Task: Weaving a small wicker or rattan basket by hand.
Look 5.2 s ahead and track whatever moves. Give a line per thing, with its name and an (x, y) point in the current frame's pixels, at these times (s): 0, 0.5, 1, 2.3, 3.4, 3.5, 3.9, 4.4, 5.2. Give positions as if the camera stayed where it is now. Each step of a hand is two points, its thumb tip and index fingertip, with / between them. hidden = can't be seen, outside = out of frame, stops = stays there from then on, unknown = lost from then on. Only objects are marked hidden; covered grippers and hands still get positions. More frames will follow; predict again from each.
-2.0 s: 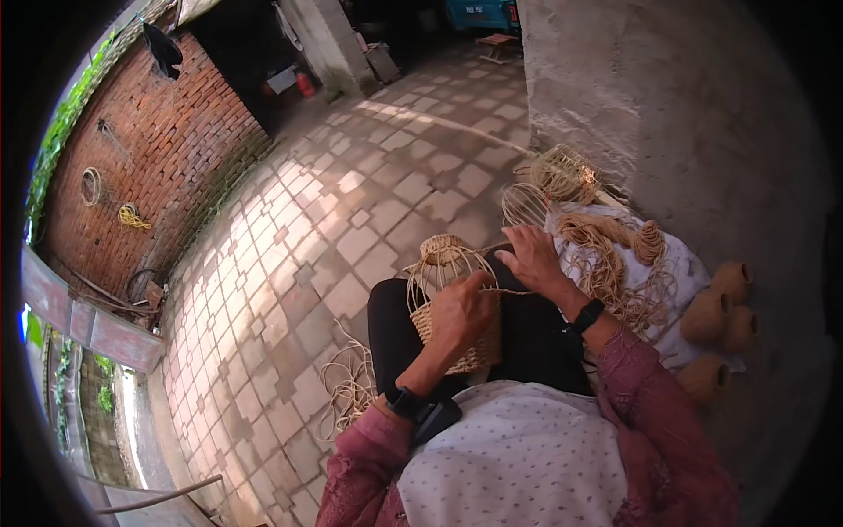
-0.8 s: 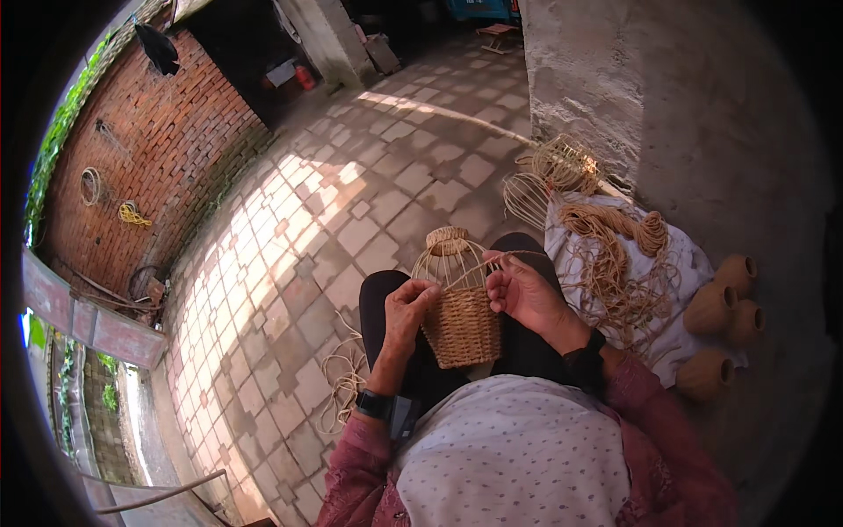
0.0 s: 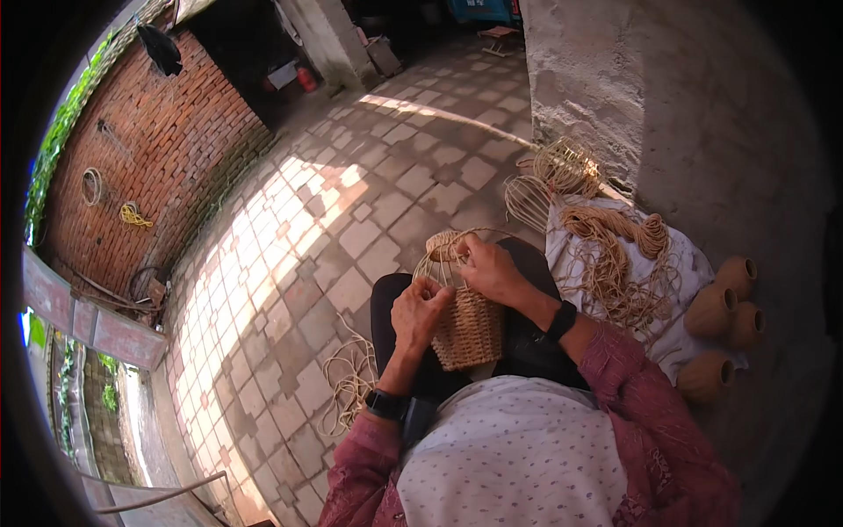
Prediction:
twisted straw weaving cord: (468, 233) (483, 238) (476, 250) (483, 283) (484, 308) (495, 316) (477, 292) (490, 262) (470, 250)
left hand: (446, 292)/(436, 298) (461, 281)/(464, 270) (448, 281)/(448, 272) (460, 286)/(467, 269) (455, 301)/(447, 293) (453, 301)/(446, 294) (450, 300)/(441, 296) (422, 295)/(417, 287) (441, 286)/(442, 279)
right hand: (464, 263)/(466, 263) (495, 247)/(497, 253) (491, 263)/(493, 254) (493, 293)/(494, 284) (496, 301)/(494, 321) (505, 286)/(497, 299) (458, 261)/(454, 258) (483, 278)/(482, 269) (475, 270)/(472, 252)

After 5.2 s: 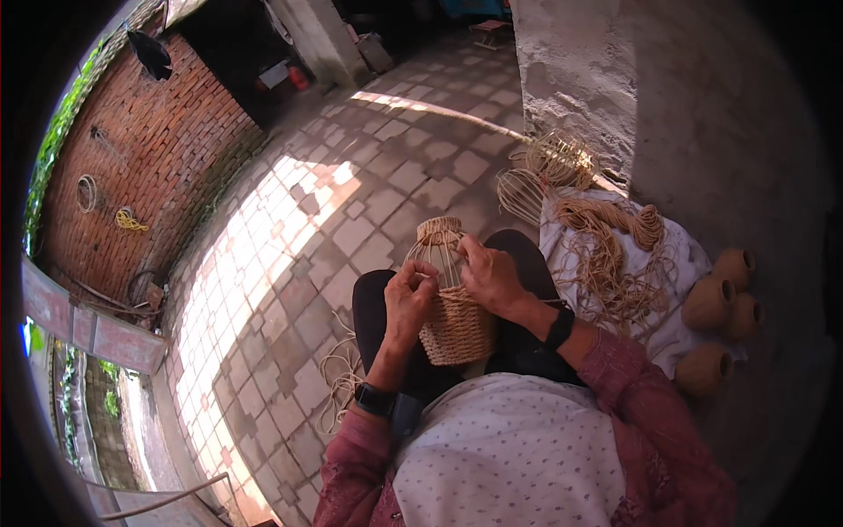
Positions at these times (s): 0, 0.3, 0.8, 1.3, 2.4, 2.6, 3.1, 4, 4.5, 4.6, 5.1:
twisted straw weaving cord: (461, 245) (471, 248) (504, 299) (504, 302) (493, 290) (470, 265) (471, 261) (471, 244) (448, 247) (459, 258) (460, 250)
left hand: (432, 282)/(433, 275) (432, 293)/(435, 289) (462, 283)/(466, 273) (465, 283)/(468, 278) (399, 298)/(404, 287) (421, 299)/(426, 289) (430, 289)/(430, 288) (441, 287)/(435, 293) (430, 286)/(426, 289) (422, 281)/(419, 279) (441, 282)/(444, 270)
right hand: (466, 265)/(462, 247) (479, 274)/(481, 261) (492, 267)/(495, 267) (488, 262)/(484, 256) (506, 313)/(504, 306) (499, 274)/(475, 269) (486, 273)/(465, 272) (467, 244)/(462, 250) (456, 267)/(456, 260) (477, 268)/(476, 263) (474, 258)/(477, 255)

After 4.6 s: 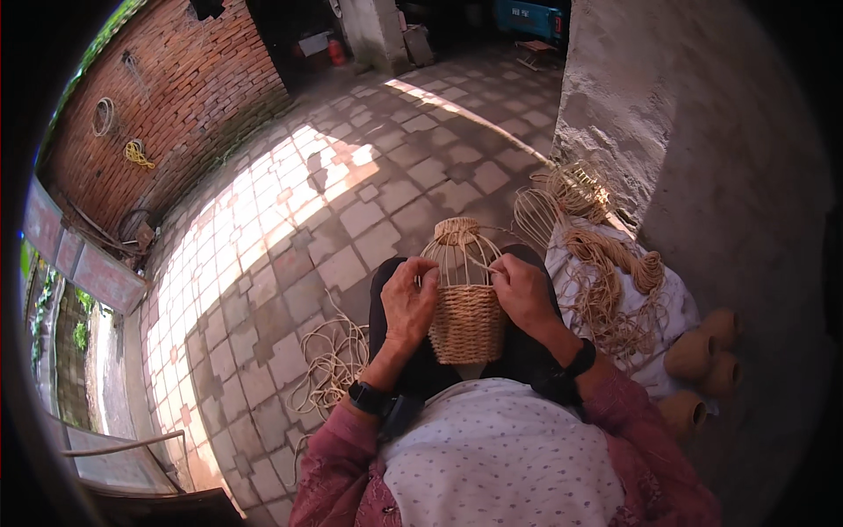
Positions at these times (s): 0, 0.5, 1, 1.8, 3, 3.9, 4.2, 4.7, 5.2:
partly woven wicker basket: (464, 291) (466, 291) (464, 297) (461, 297) (464, 298) (431, 310) (457, 300) stops
twisted straw weaving cord: (481, 261) (484, 253) (496, 262) (528, 292) (545, 319) (530, 330) (549, 326) (546, 310) (546, 310)
long twisted straw cord: hidden hidden hidden hidden hidden (563, 334) (610, 309) (665, 173) (594, 184)
left hand: (441, 276)/(437, 273) (459, 281)/(464, 270) (440, 284)/(440, 279) (472, 289)/(480, 276) (466, 303)/(468, 299) (425, 326)/(434, 321) (450, 316)/(458, 310) (469, 258)/(477, 237) (520, 164)/(526, 193)
right hand: (496, 274)/(496, 269) (495, 264)/(498, 262) (517, 278)/(521, 267) (547, 282)/(547, 269) (586, 378)/(589, 387) (568, 341)/(569, 342) (616, 308)/(613, 312) (688, 181)/(682, 182) (650, 216)/(638, 215)

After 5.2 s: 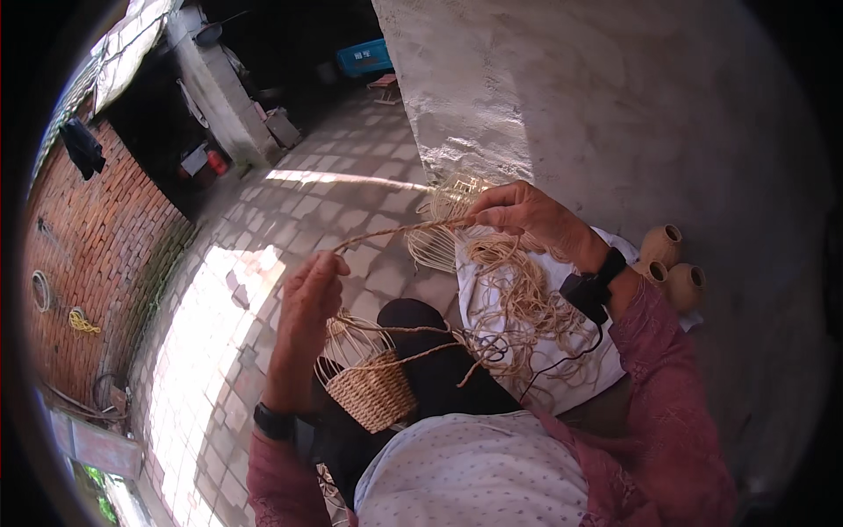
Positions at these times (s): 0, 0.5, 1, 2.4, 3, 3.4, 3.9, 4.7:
long twisted straw cord: (402, 229) (395, 254) (393, 298) (366, 298) (414, 302) (399, 310) (405, 309) (406, 335)
left hand: (325, 254)/(343, 273) (189, 300)/(185, 324) (109, 368)/(116, 375) (285, 328)/(297, 335) (267, 366)/(277, 375) (311, 352)/(314, 361) (357, 350)/(354, 340) (312, 354)/(303, 341)
right hand: (478, 220)/(469, 225) (584, 219)/(582, 224) (608, 221)/(608, 224) (461, 262)/(457, 271) (596, 213)/(600, 213) (504, 252)/(501, 237) (422, 323)/(416, 327) (420, 334)/(420, 331)

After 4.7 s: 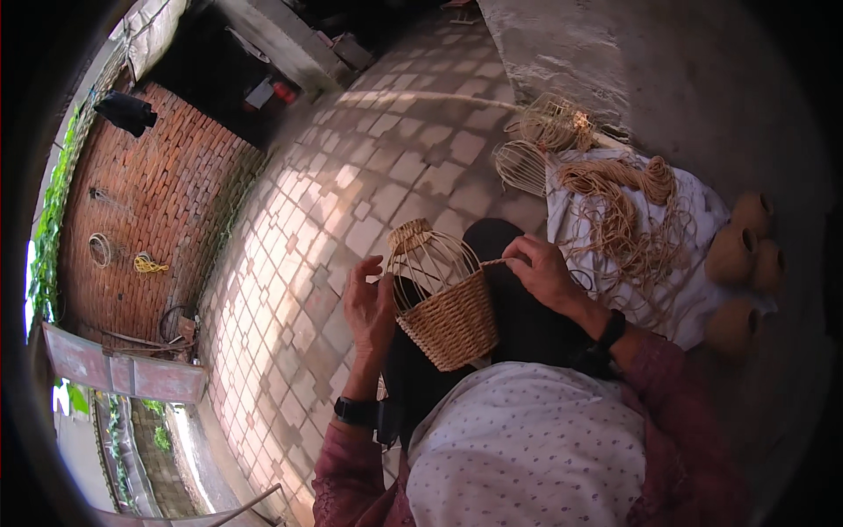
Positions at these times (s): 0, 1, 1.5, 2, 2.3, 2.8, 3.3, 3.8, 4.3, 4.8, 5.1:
partly woven wicker basket: (439, 296) (444, 295) (436, 297) (414, 307) (423, 303) (426, 301) (434, 303) stops
long twisted straw cord: (493, 262) (455, 261) (444, 257) (375, 303) (429, 290) (407, 291) (435, 281) (434, 285) (439, 281) (442, 293) (442, 301)
left hand: (386, 277)/(376, 263) (438, 258)/(438, 232) (434, 283)/(439, 258) (358, 310)/(338, 287) (397, 299)/(390, 263) (375, 313)/(372, 292) (422, 309)/(431, 284) (437, 302)/(436, 290) (443, 299)/(437, 296) (443, 297)/(430, 296) (441, 305)/(424, 286)
right hand: (509, 262)/(509, 259) (473, 266)/(470, 264) (456, 262)/(459, 254) (405, 316)/(392, 302) (450, 284)/(450, 281) (451, 293)/(443, 286) (468, 286)/(462, 276) (452, 294)/(454, 287) (448, 286)/(447, 281) (446, 295)/(450, 293) (450, 299)/(452, 292)

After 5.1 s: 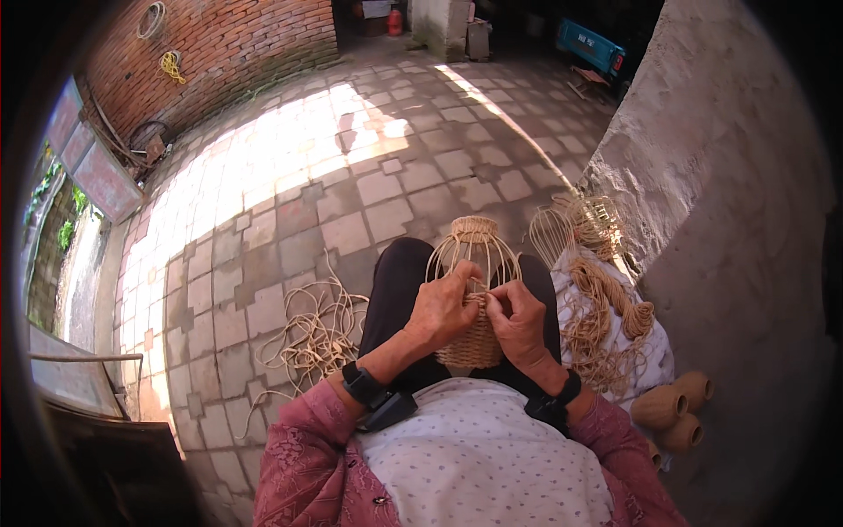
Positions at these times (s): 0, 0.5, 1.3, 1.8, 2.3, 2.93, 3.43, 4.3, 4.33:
long twisted straw cord: (479, 296) (481, 295) (474, 298) (497, 294) (511, 274) (521, 269) (524, 275) (527, 310) (529, 309)
left hand: (475, 300)/(472, 274) (466, 302)/(478, 264) (460, 298)/(474, 264) (467, 295)/(472, 289) (462, 295)/(460, 292) (455, 291)/(450, 291) (421, 285)/(422, 294) (425, 297)/(424, 304) (422, 307)/(423, 312)
right hand: (489, 300)/(495, 296) (491, 299)/(495, 298) (487, 302)/(490, 298) (515, 287)/(517, 281) (506, 293)/(504, 285) (529, 282)/(531, 271) (528, 288)/(525, 264) (538, 315)/(537, 317) (545, 317)/(544, 312)

